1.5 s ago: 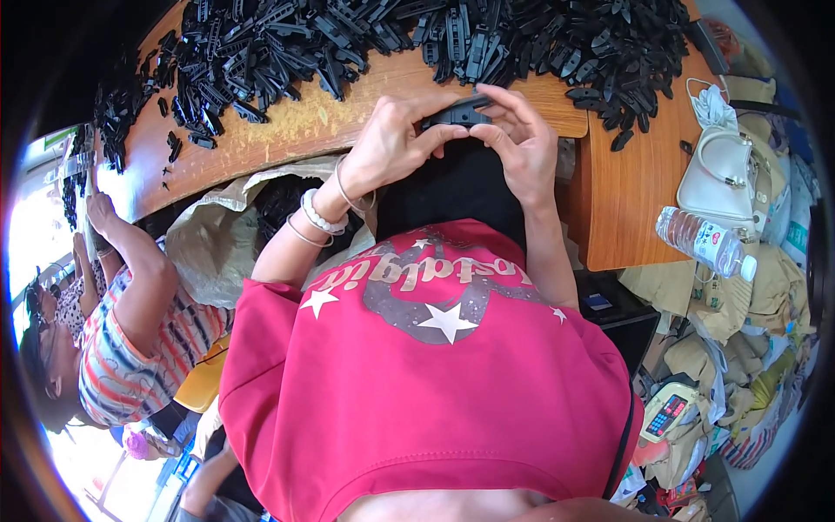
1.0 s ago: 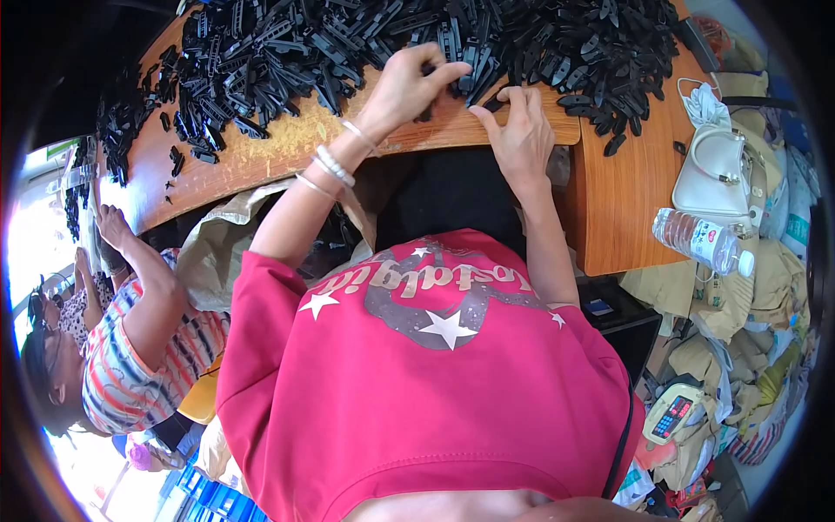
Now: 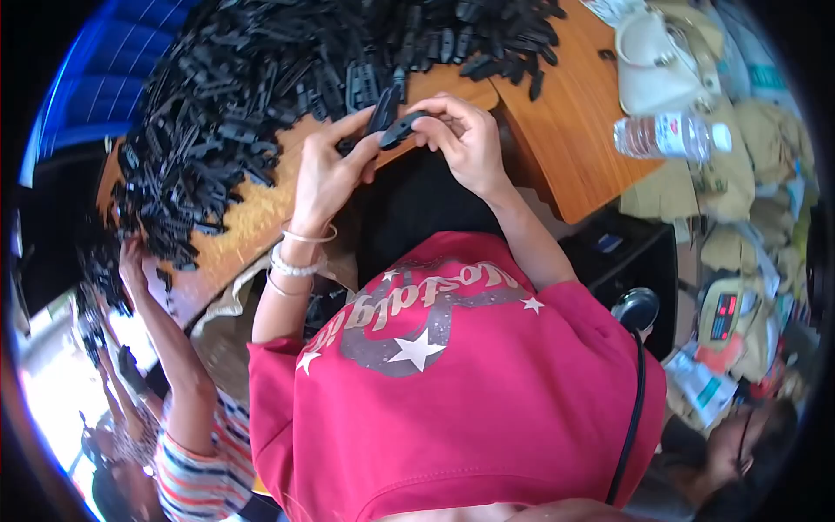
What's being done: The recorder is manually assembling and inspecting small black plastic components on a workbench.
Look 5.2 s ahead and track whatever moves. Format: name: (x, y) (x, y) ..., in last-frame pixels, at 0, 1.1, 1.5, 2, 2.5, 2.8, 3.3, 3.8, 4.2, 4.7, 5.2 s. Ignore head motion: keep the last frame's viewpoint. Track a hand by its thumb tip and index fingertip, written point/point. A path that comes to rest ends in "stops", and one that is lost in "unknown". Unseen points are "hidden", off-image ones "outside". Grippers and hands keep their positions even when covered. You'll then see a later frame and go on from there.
short black plastic lever: (536, 86) (536, 86) (551, 98) (455, 95) (441, 132) (406, 153) (408, 150) (390, 134) hidden hidden hidden
long black plastic clip base: hidden hidden hidden (369, 120) (392, 125) (398, 126) (398, 141) (378, 131) hidden hidden hidden
short black plastic lever: hidden hidden hidden hidden hidden hidden hidden hidden (432, 90) (437, 99) (409, 123)
long black plastic clip base: hidden hidden hidden hidden hidden hidden hidden hidden (386, 94) (378, 95) (388, 112)
left hand: (379, 135)/(382, 117) (293, 299)/(276, 285) (385, 125)/(401, 99) (369, 86)/(372, 87) (381, 120)/(400, 125) (383, 125)/(400, 134) (407, 162)/(396, 134) (398, 145)/(390, 105) (389, 91)/(374, 98) (392, 91)/(386, 85) (392, 119)/(396, 106)
right hand: (418, 117)/(410, 112) (454, 100)/(453, 92) (544, 92)/(557, 80) (474, 95)/(457, 83) (445, 117)/(438, 107) (425, 153)/(413, 140) (419, 153)/(425, 117) (407, 132)/(410, 119) (412, 92)/(427, 83) (449, 103)/(443, 86) (427, 125)/(421, 107)

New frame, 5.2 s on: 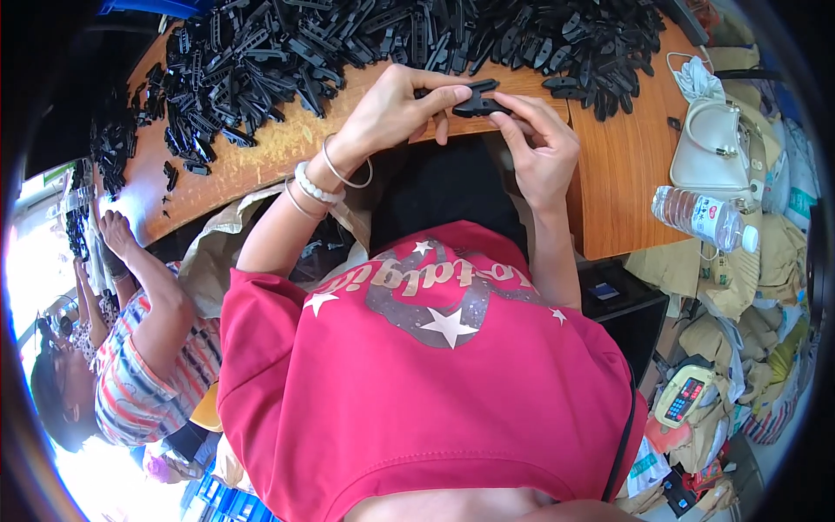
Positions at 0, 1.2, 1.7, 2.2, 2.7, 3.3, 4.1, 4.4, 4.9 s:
short black plastic lever: hidden (479, 58) (489, 55) (441, 98) (456, 99) (434, 94) hidden hidden hidden
long black plastic clip base: hidden hidden (387, 47) (430, 74) (448, 86) (428, 83) hidden hidden hidden
short black plastic lever: hidden hidden hidden hidden hidden hidden hidden (531, 93) (487, 105)
long black plastic clip base: hidden hidden hidden hidden hidden hidden hidden (455, 72) (451, 89)
left hand: (467, 96)/(471, 87) (377, 30)/(379, 13) (384, 50)/(385, 43) (420, 83)/(433, 76) (449, 108)/(445, 81) (442, 38)/(444, 68) (452, 114)/(467, 101) (454, 79)/(459, 63) (449, 72)/(465, 87)
right hand: (496, 116)/(498, 97) (492, 52)/(487, 45) (499, 66)/(493, 46) (456, 100)/(443, 85) (471, 104)/(474, 90) (539, 59)/(537, 48) (521, 60)/(515, 41) (538, 103)/(541, 90) (503, 106)/(496, 83)

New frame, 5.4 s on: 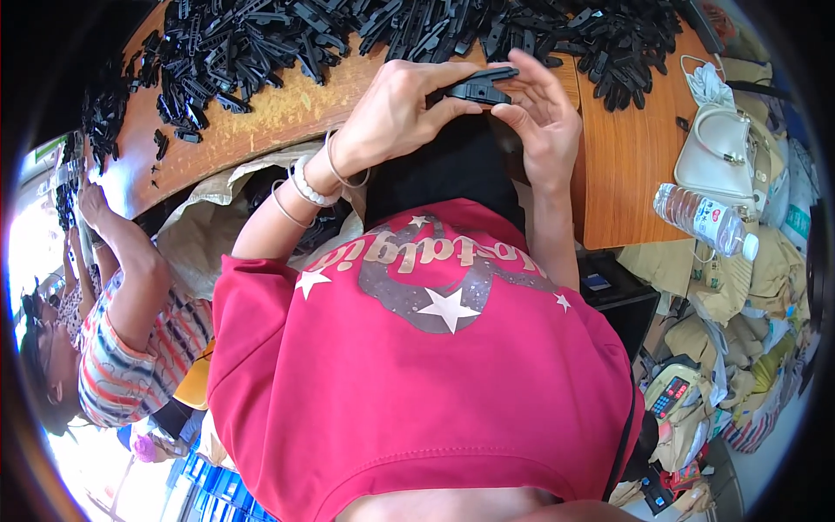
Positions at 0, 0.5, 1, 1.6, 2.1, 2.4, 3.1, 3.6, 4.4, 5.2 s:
short black plastic lever: hidden hidden (540, 71) (494, 87) (474, 92) (484, 95) (482, 104) hidden hidden hidden
long black plastic clip base: hidden hidden (417, 25) (468, 74) (468, 74) (473, 78) (479, 92) hidden hidden hidden
short black plastic lever: hidden hidden hidden hidden hidden hidden hidden (499, 42) (470, 74) hidden
long black plastic clip base: hidden hidden hidden hidden hidden hidden hidden (440, 39) (465, 59) hidden
left hand: (474, 105)/(477, 72) (298, 215)/(291, 187) (400, 36)/(424, 15) (470, 70)/(476, 69) (474, 107)/(477, 79) (480, 114)/(483, 68) (476, 110)/(490, 72) (437, 48)/(423, 40) (467, 88)/(460, 61) (414, 13)/(412, 13)
right hand: (492, 99)/(512, 61) (536, 78)/(532, 67) (537, 75)/(547, 62) (504, 95)/(500, 70) (493, 100)/(487, 78) (498, 101)/(495, 80) (496, 102)/(504, 79) (498, 46)/(496, 31) (488, 79)/(500, 46) (546, 32)/(553, 20)

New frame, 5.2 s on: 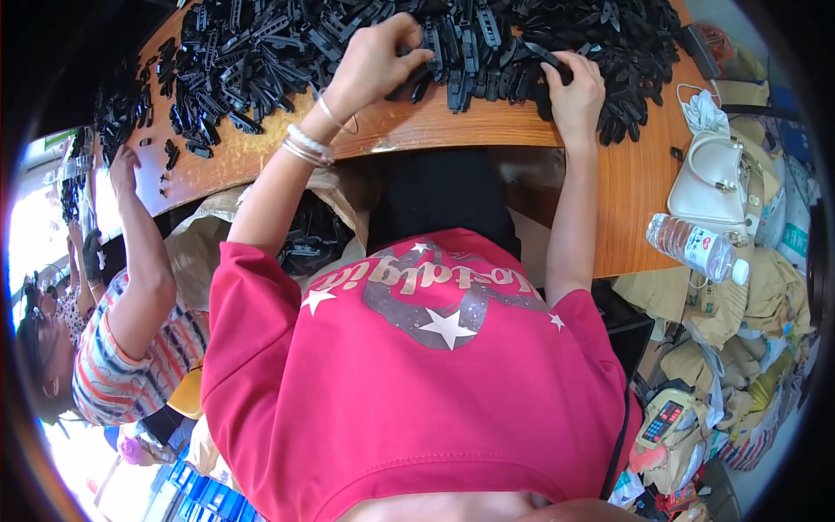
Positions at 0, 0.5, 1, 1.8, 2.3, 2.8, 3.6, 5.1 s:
short black plastic lever: (548, 59) (487, 80) (487, 95) hidden hidden hidden hidden hidden
long black plastic clip base: (420, 55) (479, 58) (485, 79) hidden hidden hidden hidden hidden
short black plastic lever: hidden hidden hidden hidden (536, 36) (455, 98) (469, 129) hidden
long black plastic clip base: hidden hidden hidden hidden (420, 82) (454, 77) (462, 120) hidden
left hand: (424, 47)/(422, 46) (463, 67)/(467, 48) (477, 107)/(474, 70) (281, 232)/(272, 219) (413, 93)/(406, 78) (444, 86)/(443, 87) (467, 145)/(464, 118) (398, 64)/(380, 58)
right hand: (548, 67)/(555, 55) (508, 92)/(507, 73) (507, 99)/(522, 71) (567, 48)/(566, 44) (539, 44)/(547, 37) (485, 94)/(479, 82) (486, 127)/(489, 109) (506, 115)/(505, 96)

